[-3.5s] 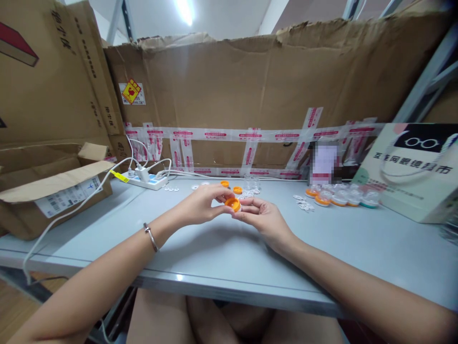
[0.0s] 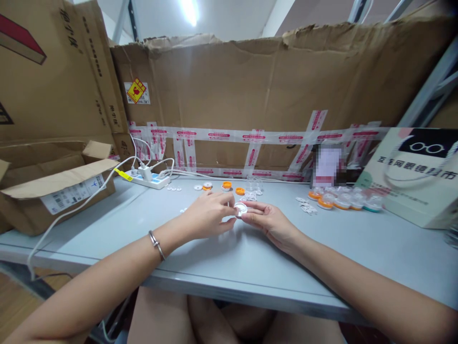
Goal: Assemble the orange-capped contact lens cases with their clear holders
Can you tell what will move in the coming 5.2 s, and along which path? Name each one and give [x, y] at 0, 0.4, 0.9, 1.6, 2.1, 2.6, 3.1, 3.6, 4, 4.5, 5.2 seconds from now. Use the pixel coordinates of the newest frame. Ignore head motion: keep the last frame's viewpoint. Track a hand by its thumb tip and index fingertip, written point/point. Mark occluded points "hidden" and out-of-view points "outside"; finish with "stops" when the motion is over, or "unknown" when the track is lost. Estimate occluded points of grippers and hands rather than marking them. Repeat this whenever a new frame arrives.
orange round case cap: hidden [215, 219] [225, 201] [233, 210] [234, 213] [235, 212] [214, 211] [215, 229] [215, 229] [215, 229] hidden
white round case base: [240, 209] [240, 209] [238, 211] [239, 215] [238, 220] [239, 219] [238, 210] [238, 213] [240, 216] [239, 211] [242, 205]
left hand: [234, 218]/[236, 218] [222, 226]/[224, 211] [225, 206]/[230, 197] [233, 217]/[237, 209] [230, 219]/[242, 214] [233, 219]/[241, 210] [219, 220]/[219, 213] [230, 223]/[232, 210] [238, 221]/[239, 214] [234, 213]/[233, 213] [238, 209]/[241, 211]
right hand: [242, 215]/[239, 204] [243, 215]/[240, 202] [239, 216]/[237, 207] [237, 221]/[235, 212] [236, 224]/[234, 214] [237, 223]/[235, 210] [239, 219]/[239, 206] [240, 220]/[234, 205] [244, 224]/[235, 207] [239, 218]/[235, 204] [244, 212]/[241, 197]

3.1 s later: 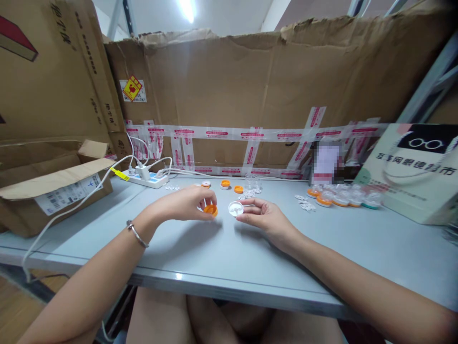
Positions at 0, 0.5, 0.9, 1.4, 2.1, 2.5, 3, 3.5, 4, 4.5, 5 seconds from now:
orange round case cap: [210, 210] [211, 228] [211, 228] [211, 228] hidden hidden [209, 224] [224, 201] [231, 208] stops
left hand: [215, 219]/[216, 212] [227, 221]/[228, 208] [235, 220]/[236, 212] [231, 211]/[230, 211] [235, 208]/[238, 209] [235, 211]/[238, 212] [210, 241]/[221, 221] [225, 207]/[231, 196] [230, 216]/[236, 205] [230, 217]/[236, 210] [232, 220]/[234, 213]
right hand: [236, 218]/[236, 204] [237, 219]/[231, 204] [241, 223]/[233, 205] [235, 217]/[233, 202] [241, 210]/[238, 195] [243, 210]/[240, 196] [241, 213]/[236, 199] [236, 217]/[238, 206] stops

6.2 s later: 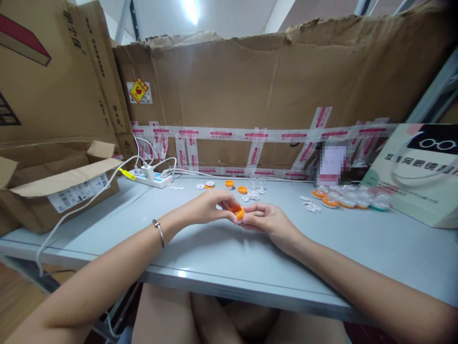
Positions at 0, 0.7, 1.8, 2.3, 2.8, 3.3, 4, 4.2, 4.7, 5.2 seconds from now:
orange round case cap: [238, 213] [236, 197] [239, 204] [240, 205] [239, 205] [239, 203] [236, 208] [235, 207] [247, 193] [225, 206]
white round case base: [243, 219] [239, 209] [244, 208] [245, 210] [241, 212] [239, 210] [238, 215] [238, 214] [245, 199] [221, 212]
left hand: [239, 222]/[240, 215] [238, 205]/[237, 197] [240, 211]/[240, 204] [241, 212]/[240, 207] [244, 212]/[238, 209] [242, 208]/[241, 204] [234, 214]/[246, 204] [234, 213]/[246, 205] [249, 204]/[247, 184] [229, 216]/[220, 204]
right hand: [241, 218]/[243, 212] [241, 214]/[241, 205] [241, 214]/[244, 203] [241, 215]/[244, 205] [241, 216]/[243, 206] [242, 210]/[238, 204] [239, 217]/[242, 207] [238, 214]/[240, 201] [254, 191]/[247, 193] [230, 200]/[224, 206]

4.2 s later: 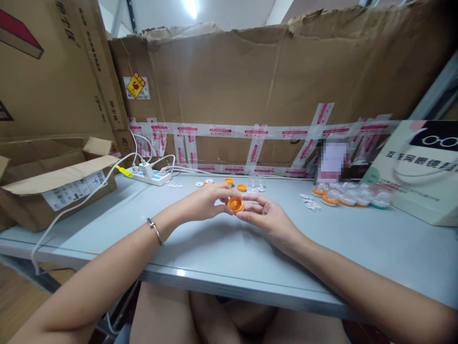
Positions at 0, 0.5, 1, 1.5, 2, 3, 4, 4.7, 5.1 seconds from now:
orange round case cap: [235, 204] [247, 190] [224, 204] [215, 212] [226, 204] [238, 229] [238, 228] [236, 231] [235, 232]
white round case base: [237, 212] [245, 196] [220, 210] [210, 222] [214, 226] [222, 231] [221, 230] [220, 231] [215, 231]
left hand: [233, 211]/[246, 203] [249, 201]/[247, 181] [228, 213]/[218, 201] [216, 230]/[207, 220] [215, 237]/[206, 219] [219, 246]/[222, 227] [215, 234]/[226, 229] [226, 242]/[220, 218] [220, 239]/[216, 221]
right hand: [238, 212]/[239, 199] [254, 188]/[246, 190] [229, 198]/[223, 204] [217, 214]/[209, 209] [230, 200]/[220, 193] [218, 224]/[228, 236] [217, 224]/[229, 236] [219, 222]/[228, 238] [222, 213]/[219, 232]

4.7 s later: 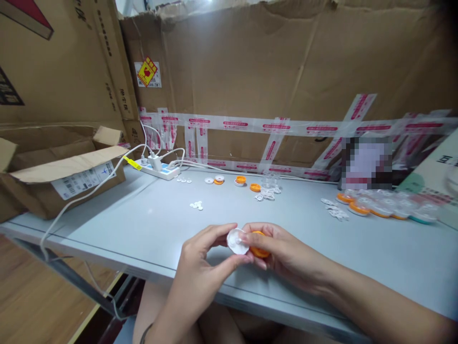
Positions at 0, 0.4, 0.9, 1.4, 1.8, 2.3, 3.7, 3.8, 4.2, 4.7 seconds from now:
orange round case cap: [260, 245] [259, 245] [246, 225] [243, 228] [241, 232] [236, 235] [233, 239] stops
white round case base: [238, 241] [232, 240] [231, 238] [230, 239] [232, 242] [231, 243] [229, 243] stops
left hand: [245, 255]/[238, 224] [238, 251]/[233, 227] [238, 249]/[234, 228] [236, 250]/[232, 229] [241, 253]/[239, 234] [242, 253]/[240, 236] [241, 251]/[241, 237] [241, 250]/[242, 235] [239, 250]/[240, 230] [237, 249]/[225, 234]
right hand: [240, 232]/[248, 251] [243, 221]/[237, 241] [249, 217]/[238, 213] [246, 223]/[235, 219] [239, 228]/[230, 225] [235, 232]/[227, 227] [234, 239]/[223, 230] [234, 241]/[222, 230] [233, 240]/[220, 230] [231, 243]/[220, 228]

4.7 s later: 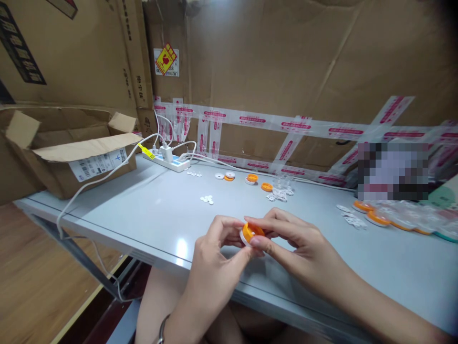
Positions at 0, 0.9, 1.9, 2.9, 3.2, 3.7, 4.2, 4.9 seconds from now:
orange round case cap: [253, 232] [251, 225] [276, 202] [269, 200] [269, 200] [272, 196] [274, 195] [268, 197]
white round case base: [245, 239] [244, 234] [283, 212] [272, 208] [271, 207] [274, 204] [276, 205] [270, 205]
left hand: [258, 245]/[246, 229] [257, 239]/[248, 222] [283, 211]/[274, 200] [266, 205]/[275, 197] [264, 205]/[277, 197] [271, 203]/[278, 193] [273, 202]/[282, 194] [268, 202]/[277, 194]
right hand: [254, 238]/[240, 222] [261, 219]/[251, 215] [282, 216]/[266, 196] [274, 200]/[266, 201] [272, 200]/[265, 201] [282, 202]/[275, 194] [282, 201]/[272, 198] [275, 197]/[268, 198]

